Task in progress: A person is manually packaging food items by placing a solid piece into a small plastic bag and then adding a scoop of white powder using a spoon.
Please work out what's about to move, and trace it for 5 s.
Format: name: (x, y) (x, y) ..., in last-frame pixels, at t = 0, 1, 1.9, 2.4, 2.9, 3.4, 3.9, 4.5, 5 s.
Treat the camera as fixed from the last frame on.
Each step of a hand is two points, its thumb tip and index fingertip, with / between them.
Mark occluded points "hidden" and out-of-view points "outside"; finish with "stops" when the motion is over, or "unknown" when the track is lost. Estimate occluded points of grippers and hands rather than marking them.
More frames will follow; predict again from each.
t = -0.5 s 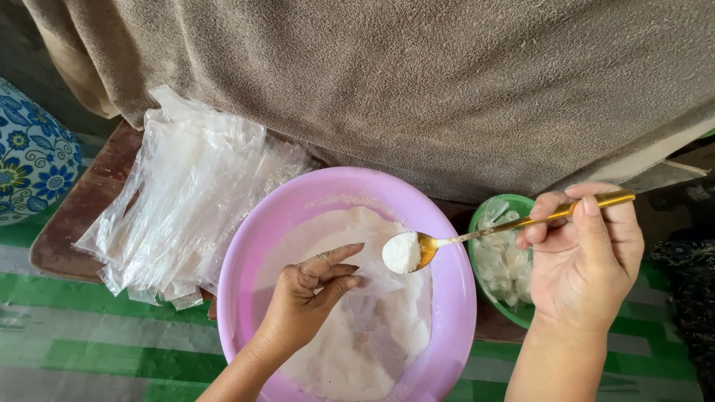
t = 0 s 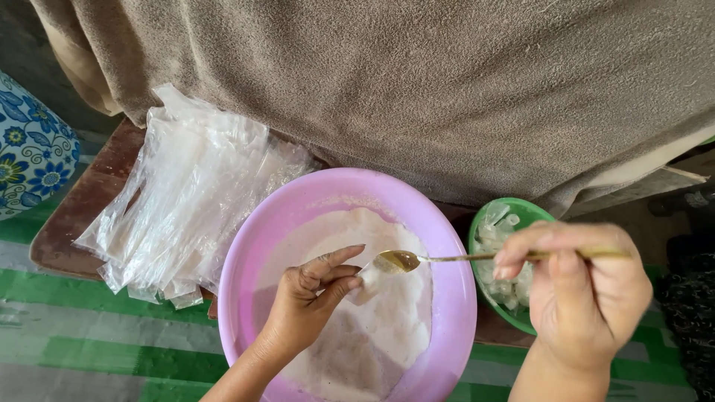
gold long-handled spoon: (492, 257) (427, 256) stops
small clear plastic bag: (369, 279) (368, 276) (346, 296) (360, 295) (369, 318) (359, 292) (372, 296) (542, 228) hidden
left hand: (358, 283)/(360, 249) (355, 290)/(356, 248) (341, 289)/(331, 309) (336, 287)/(325, 286) (375, 322)/(372, 319) (355, 291)/(365, 284) (375, 301)/(379, 311) (332, 281)/(332, 263) (336, 284)/(335, 268)
right hand: (566, 251)/(551, 245) (387, 275)/(387, 288) (359, 309)/(344, 269) (393, 307)/(393, 322) (383, 301)/(378, 315) (355, 305)/(357, 297) (381, 297)/(376, 299) (553, 244)/(550, 240) (469, 266)/(493, 240)

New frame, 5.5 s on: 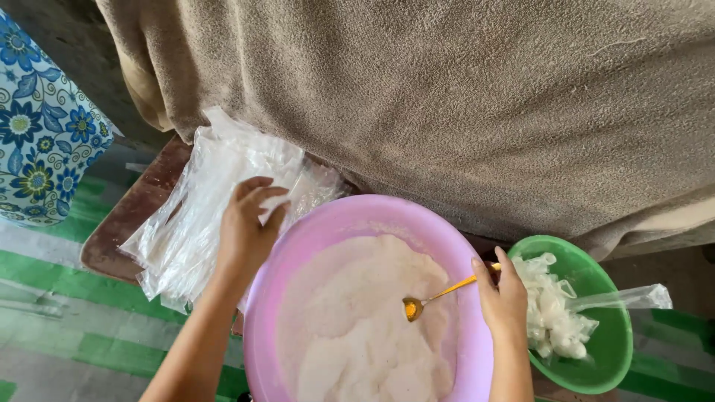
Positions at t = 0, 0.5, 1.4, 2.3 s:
gold long-handled spoon: (451, 288) (449, 287) (448, 287) (435, 295)
small clear plastic bag: hidden hidden (223, 181) (367, 261)
left hand: (287, 207)/(287, 194) (208, 213)/(214, 203) (232, 171)/(231, 170) (345, 236)/(362, 242)
right hand: (476, 261)/(497, 248) (475, 267)/(497, 248) (474, 264)/(479, 251) (466, 269)/(458, 268)

